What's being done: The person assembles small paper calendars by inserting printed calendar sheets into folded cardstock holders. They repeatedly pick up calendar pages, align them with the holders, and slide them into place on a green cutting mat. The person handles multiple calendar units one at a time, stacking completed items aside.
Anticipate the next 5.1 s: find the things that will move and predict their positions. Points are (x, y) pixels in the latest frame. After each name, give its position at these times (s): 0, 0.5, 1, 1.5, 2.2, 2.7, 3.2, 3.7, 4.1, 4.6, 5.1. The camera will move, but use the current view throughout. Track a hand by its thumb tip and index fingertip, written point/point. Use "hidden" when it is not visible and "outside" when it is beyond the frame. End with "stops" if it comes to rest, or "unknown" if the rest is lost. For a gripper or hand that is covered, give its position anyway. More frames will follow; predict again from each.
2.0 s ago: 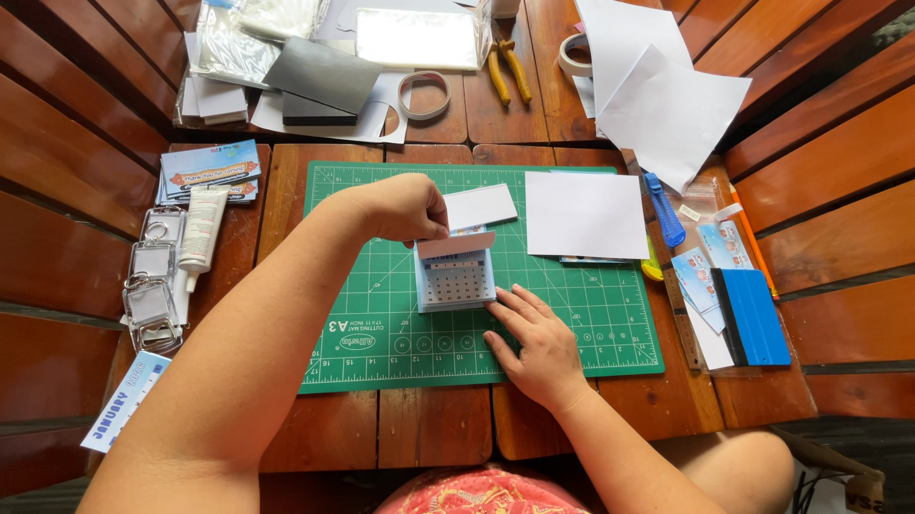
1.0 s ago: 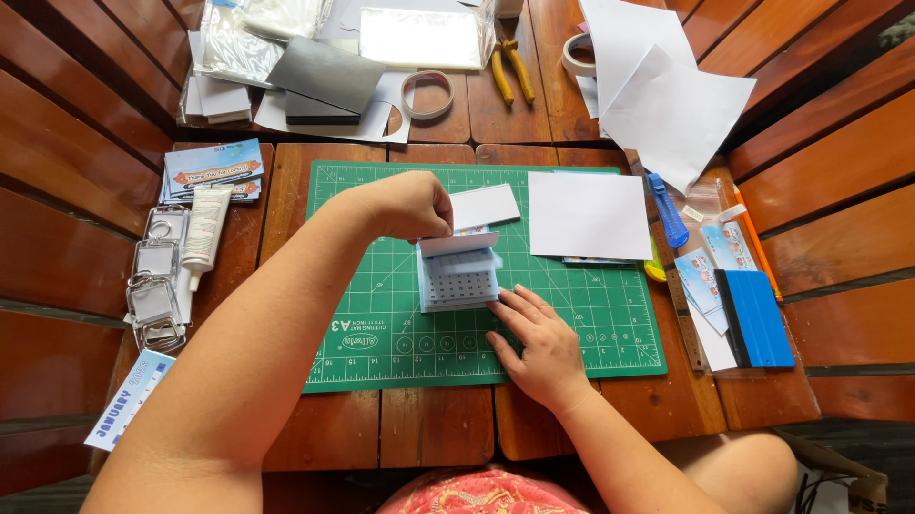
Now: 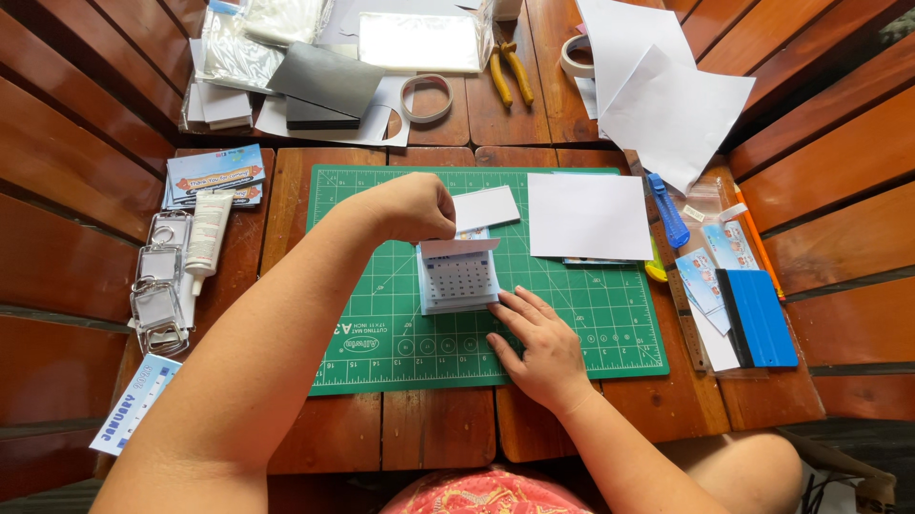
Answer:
assembled mini calendar with black magnet back: (457, 273) (458, 272) (458, 272) (456, 263) (456, 263) (456, 263) (456, 263) (455, 266) (471, 250) (595, 199) (598, 202)
narrow white rectangular board: (476, 210) (476, 210) (476, 210) (476, 210) (476, 210) (456, 214) (450, 223) (452, 226) (492, 207) (629, 220) (631, 228)
left hand: (454, 232)/(452, 241) (455, 233)/(454, 241) (459, 232)/(454, 242) (472, 285)/(481, 253) (499, 318)/(504, 275) (519, 357)/(514, 288) (521, 355)/(514, 291) (518, 357)/(512, 289) (513, 348)/(504, 279) (493, 321)/(487, 278) (502, 306)/(497, 281)
right hand: (489, 334)/(490, 307) (489, 335)/(489, 308) (489, 335)/(489, 306) (492, 334)/(490, 306) (503, 323)/(504, 311) (491, 221)/(486, 198) (455, 242)/(451, 205) (454, 250)/(455, 209) (504, 206)/(485, 186) (623, 217)/(603, 211) (624, 227)/(604, 227)

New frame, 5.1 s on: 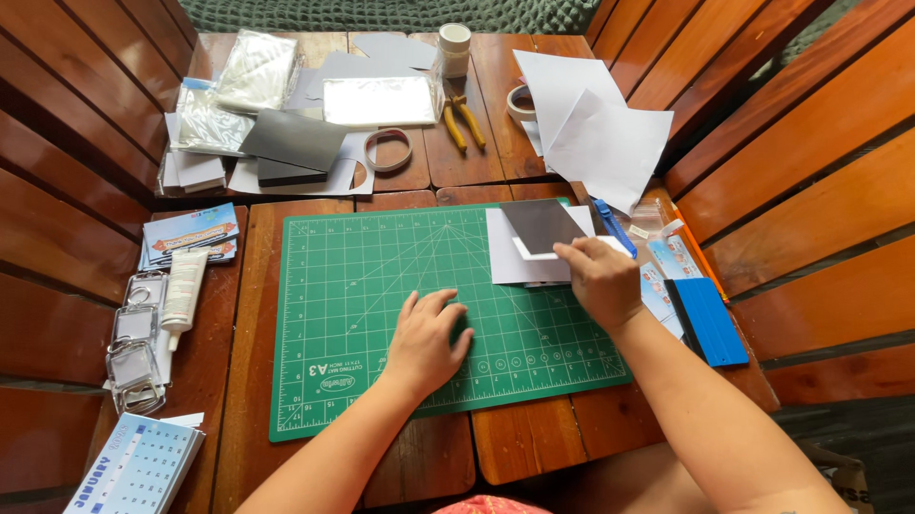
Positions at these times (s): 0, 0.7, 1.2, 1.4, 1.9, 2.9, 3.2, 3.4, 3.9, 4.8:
assembled mini calendar with black magnet back: (543, 228) (571, 199) (561, 196) (558, 178) (546, 236) stops
narrow white rectangular board: (572, 248) (594, 217) (591, 175) (581, 156) (561, 269) (568, 280) (563, 293) (465, 341) (446, 347) (446, 347)
white paper sheet: (526, 258) (544, 234) (449, 247) (416, 229) (407, 230) (401, 217) (370, 207) (352, 202) (403, 242) (635, 216)
left hand: (472, 333)/(466, 310) (497, 266)/(502, 261) (386, 259)/(393, 249) (357, 264)/(366, 254) (356, 262)/(363, 256) (351, 260)/(356, 260) (335, 260)/(343, 262) (323, 257)/(331, 256) (344, 269)/(353, 268) (379, 282)/(379, 282)
right hand: (575, 250)/(556, 251) (606, 216)/(595, 216) (610, 175)/(605, 166) (604, 156)/(594, 147) (566, 272)/(550, 272) (593, 283)/(589, 284) (567, 299)/(547, 264) (478, 328)/(454, 303) (439, 278)/(465, 238) (679, 224)/(700, 201)

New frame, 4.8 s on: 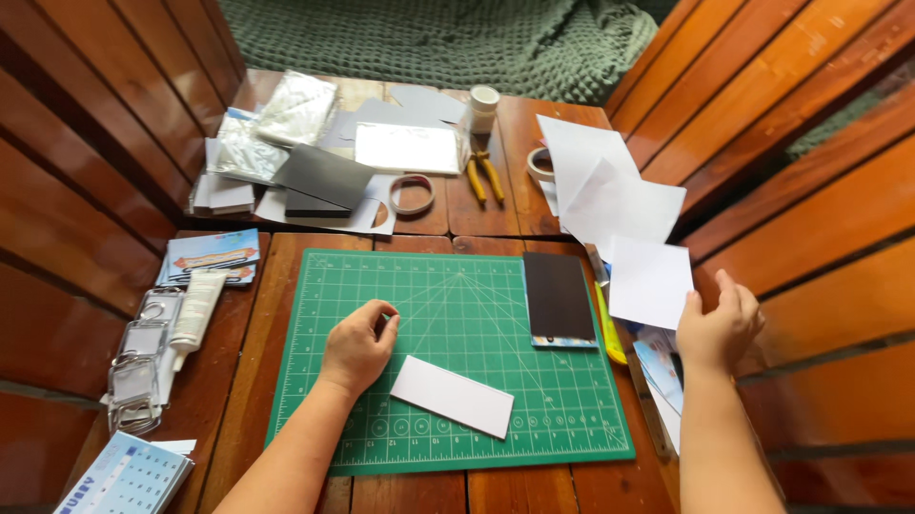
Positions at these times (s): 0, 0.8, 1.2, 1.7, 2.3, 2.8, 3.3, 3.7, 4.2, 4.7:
narrow white rectangular board: (452, 395) (451, 389) (465, 383) (526, 326) (463, 312) (442, 303) stops
sky-blue photo card with black magnet back: (323, 176) (325, 164) (334, 146) (430, 273) (442, 360) (448, 344) stops
small January calendar pad: (126, 478) (126, 478) (126, 478) (126, 478) (126, 478) (126, 478) (126, 478) (145, 478) stops
left hand: (395, 319)/(394, 319) (358, 191)/(342, 190) (312, 139)/(312, 156) (367, 286)/(376, 283) (396, 374)/(371, 332) (428, 405)/(428, 391) (327, 429)/(321, 403) (139, 483)/(85, 462) (133, 479)/(86, 445) (130, 480)/(93, 460)
right hand: (691, 296)/(714, 276) (462, 416)/(478, 376) (470, 416)/(491, 364) (542, 343)/(526, 331) (489, 318)/(484, 302) (465, 296)/(454, 286) (458, 324)/(448, 295) (457, 308)/(456, 284) (478, 322)/(476, 313) (468, 341)/(466, 335)

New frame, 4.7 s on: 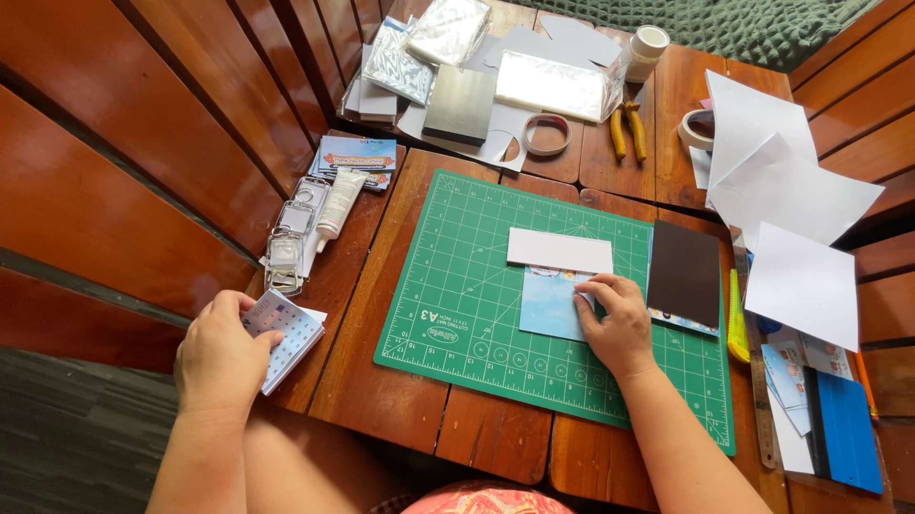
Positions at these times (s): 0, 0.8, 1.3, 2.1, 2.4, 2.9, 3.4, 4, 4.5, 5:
small January calendar pad: (279, 336) (569, 320) (583, 302) (605, 296) (605, 296) (605, 297) (606, 297) (607, 296) (606, 297) (593, 304)
left hand: (273, 334)/(249, 310) (556, 273)/(572, 281) (553, 286)/(559, 266) (596, 278)/(602, 272) (594, 279)/(600, 274) (588, 278)/(598, 278) (584, 278)/(592, 281) (587, 279)/(591, 275) (587, 279)/(590, 276) (568, 273)/(569, 272)
right hand: (577, 297)/(578, 290) (571, 321)/(579, 281) (590, 306)/(598, 287) (588, 293)/(597, 274) stops

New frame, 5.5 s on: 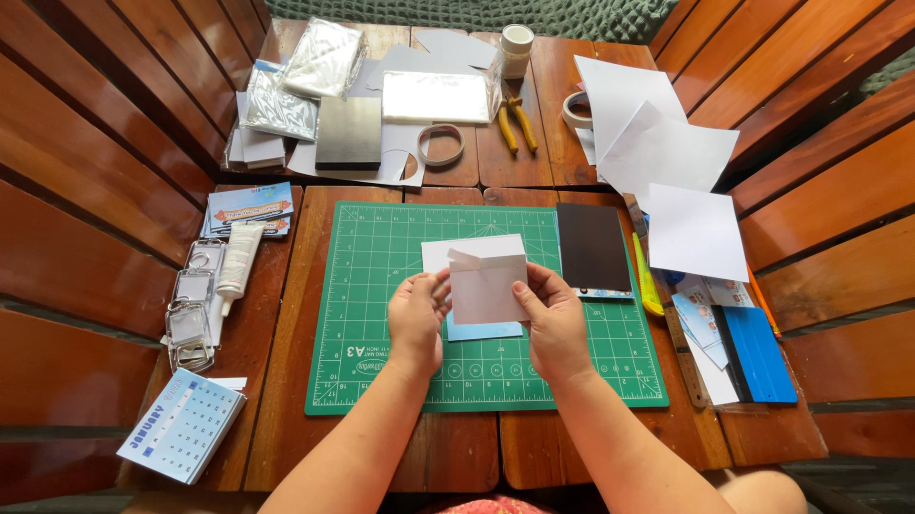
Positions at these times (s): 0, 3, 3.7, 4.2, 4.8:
sky-blue photo card with black magnet back: (483, 327) (483, 327) (483, 327) (483, 327) (503, 304)
small January calendar pad: (489, 290) (460, 294) (551, 367) (578, 319) (576, 322)
left hand: (434, 273)/(437, 275) (450, 298)/(438, 270) (495, 338)/(491, 315) (468, 292)/(457, 246) (461, 280)/(474, 238)
right hand: (518, 283)/(521, 265) (819, 475)/(800, 429) (563, 368)/(558, 359) (589, 346)/(596, 322) (600, 334)/(595, 312)

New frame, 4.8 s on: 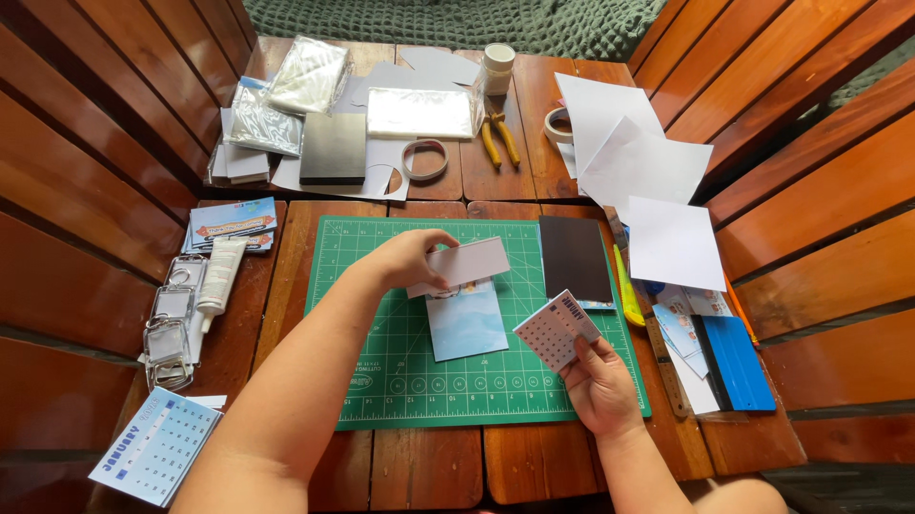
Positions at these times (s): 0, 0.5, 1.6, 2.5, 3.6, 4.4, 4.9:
narrow white rectangular board: (459, 266) (453, 269) (474, 257) stops
sky-blue photo card with black magnet back: (465, 311) (461, 315) (460, 283) (462, 279) (467, 278) (475, 275) (478, 274)
small January calendar pad: (558, 331) (564, 332) (469, 316) stops
left hand: (443, 291)/(456, 249) (434, 272)/(453, 249) (451, 261)/(471, 238) stops
right hand: (581, 342)/(577, 320) (588, 340)/(588, 322) (501, 317)/(512, 306) (497, 313)/(506, 299) stops

